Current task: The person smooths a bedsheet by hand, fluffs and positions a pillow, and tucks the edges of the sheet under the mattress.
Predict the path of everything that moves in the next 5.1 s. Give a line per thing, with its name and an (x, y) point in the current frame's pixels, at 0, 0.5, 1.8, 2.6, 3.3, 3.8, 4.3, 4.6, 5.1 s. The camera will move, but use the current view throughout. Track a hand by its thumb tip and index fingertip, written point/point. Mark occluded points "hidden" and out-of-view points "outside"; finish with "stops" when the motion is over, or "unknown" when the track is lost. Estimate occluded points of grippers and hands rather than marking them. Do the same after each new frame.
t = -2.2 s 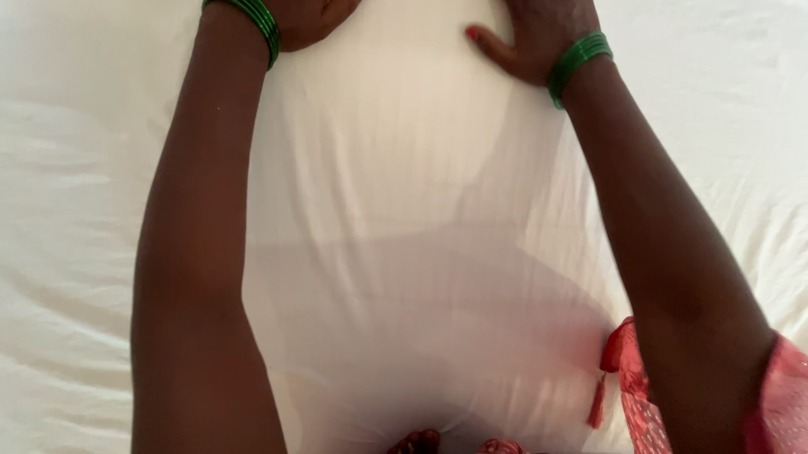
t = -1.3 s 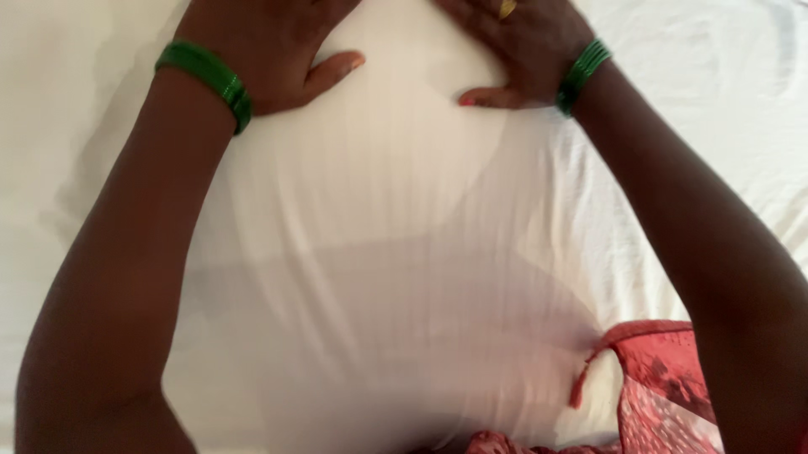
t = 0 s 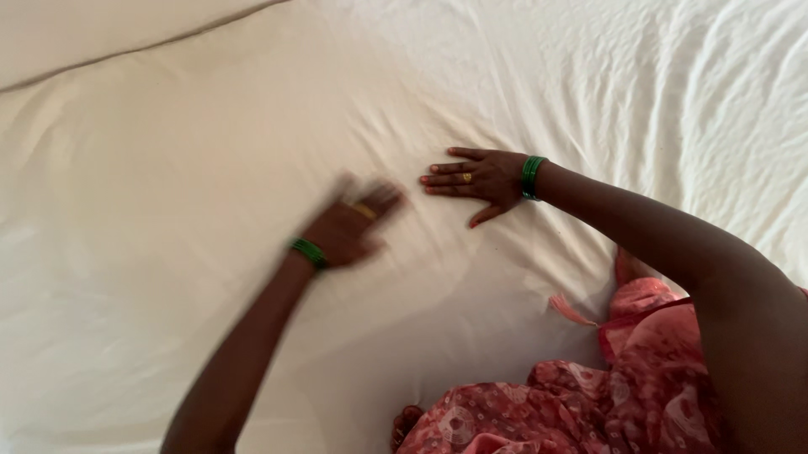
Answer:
white bedsheet: (410, 233) (428, 237) outside outside outside outside (624, 6) (628, 13) outside
left hand: (375, 240)/(391, 194) (400, 162)/(415, 121) (564, 33)/outside outside outside outside outside outside outside
right hand: (469, 229)/(426, 187) (447, 146)/(409, 99) outside outside outside outside outside outside outside

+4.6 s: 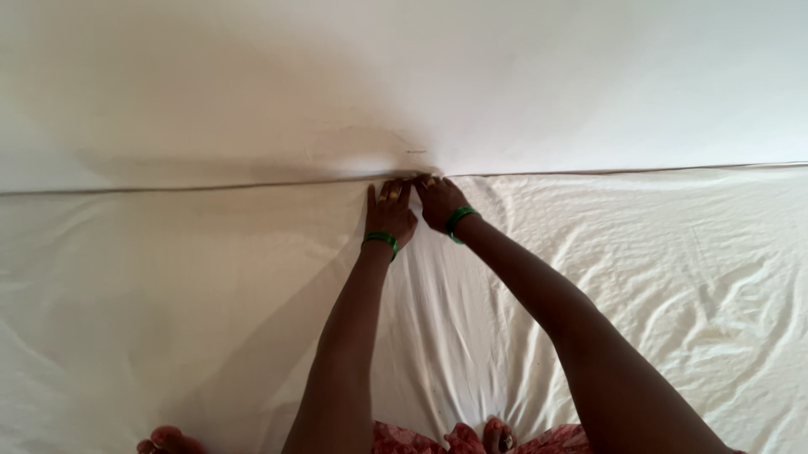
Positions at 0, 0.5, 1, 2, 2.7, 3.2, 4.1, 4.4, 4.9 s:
white bedsheet: (423, 315) (416, 312) (417, 311) (455, 311) (475, 309) (489, 311) (488, 312) (476, 311) (444, 316)
left hand: (410, 215)/(405, 182) (390, 264)/(399, 231) (387, 232)/(394, 196) (452, 229)/(463, 196) (475, 234)/(490, 201) (472, 355)/(495, 324) (476, 263)/(491, 229) (458, 223)/(469, 189) (454, 213)/(459, 179)
right hand: (428, 204)/(419, 180) (437, 271)/(421, 230) (453, 229)/(442, 192) (493, 227)/(482, 188) (512, 223)/(505, 186) (516, 348)/(486, 308) (508, 266)/(499, 227) (520, 233)/(518, 195) (484, 221)/(494, 186)

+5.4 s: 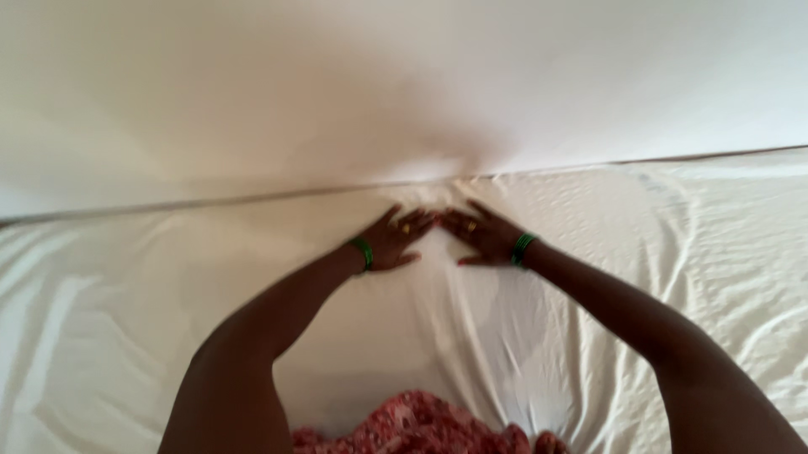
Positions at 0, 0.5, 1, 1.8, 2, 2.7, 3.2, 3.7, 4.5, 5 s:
white bedsheet: (429, 315) (396, 312) (334, 313) (236, 331) (213, 324) (179, 331) (183, 332) (173, 335) (165, 341) (159, 346)
left hand: (417, 257)/(431, 222) (416, 242)/(434, 210) (365, 260)/(385, 230) (277, 296)/(294, 261) (262, 270)/(276, 238) (207, 274)/(214, 239) (191, 240)/(197, 212) (167, 249)/(166, 219) (137, 245)/(125, 216) (88, 262)/(55, 248)
right hand: (458, 267)/(440, 221) (439, 243)/(439, 193) (412, 281)/(398, 234) (338, 296)/(311, 260) (315, 268)/(291, 230) (249, 275)/(220, 237) (211, 256)/(194, 212) (188, 259)/(165, 219) (144, 274)/(124, 230) (139, 289)/(116, 251)

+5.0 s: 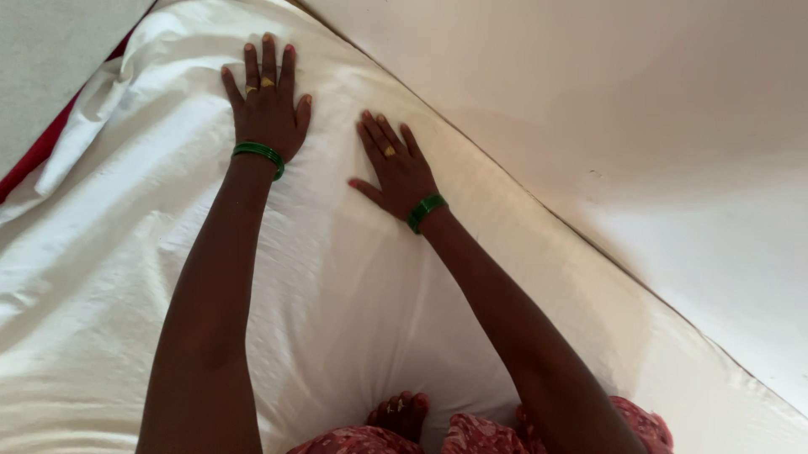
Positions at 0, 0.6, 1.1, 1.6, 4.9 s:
white bedsheet: (328, 259) (333, 255) (318, 255) (321, 233) (314, 289)
left hand: (307, 95)/(286, 45) (305, 57)/(295, 6) (234, 60)/(212, 9) unknown
right hand: (352, 181)/(364, 121) (322, 134)/(339, 67) (309, 130)/(323, 64) (283, 117)/(293, 44) (289, 124)/(309, 81)

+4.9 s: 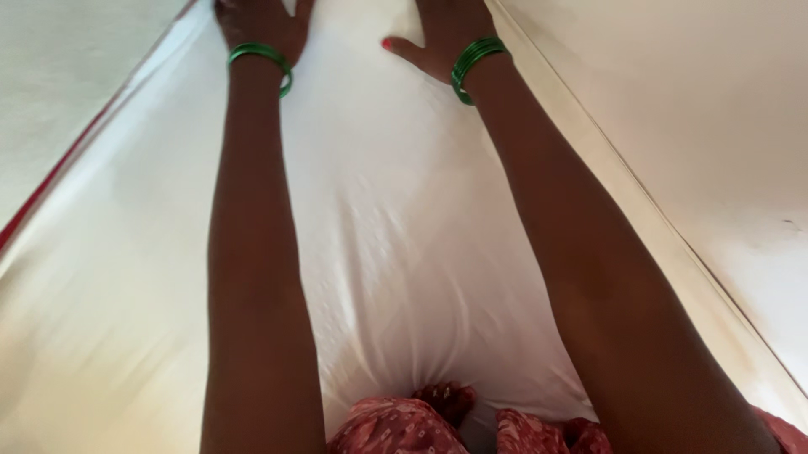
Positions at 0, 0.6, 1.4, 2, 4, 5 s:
white bedsheet: (372, 240) (340, 247) (356, 252) (360, 253) (364, 256) (470, 275)
left hand: outside (200, 118)/(170, 102) (256, 127)/(197, 116) (362, 76)/(316, 46) unknown
right hand: (388, 45)/outside (298, 208)/(283, 147) (299, 219)/(286, 167) (408, 136)/(421, 81) (370, 134)/(385, 75) (535, 195)/(556, 149)

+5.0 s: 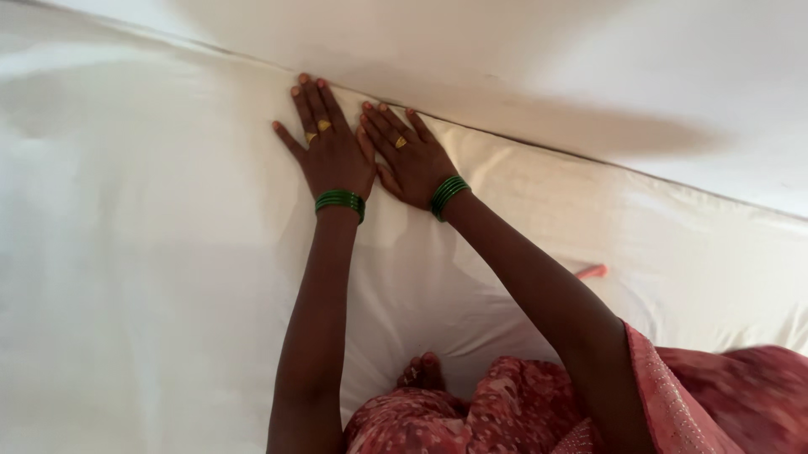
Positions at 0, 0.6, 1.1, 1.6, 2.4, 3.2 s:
white bedsheet: (379, 265) (534, 247) (612, 284) (635, 307) (652, 328) (770, 396)
left hand: (361, 124)/(318, 83) (502, 161)/(483, 105) (584, 196)/(592, 148) (590, 231)/(613, 184) (580, 266)/(603, 223) (592, 350)/(624, 346)
right hand: (380, 165)/(365, 118) (544, 190)/(554, 149) (579, 207)/(593, 170) (599, 242)/(636, 218) (587, 264)/(608, 227) (664, 438)/(680, 410)

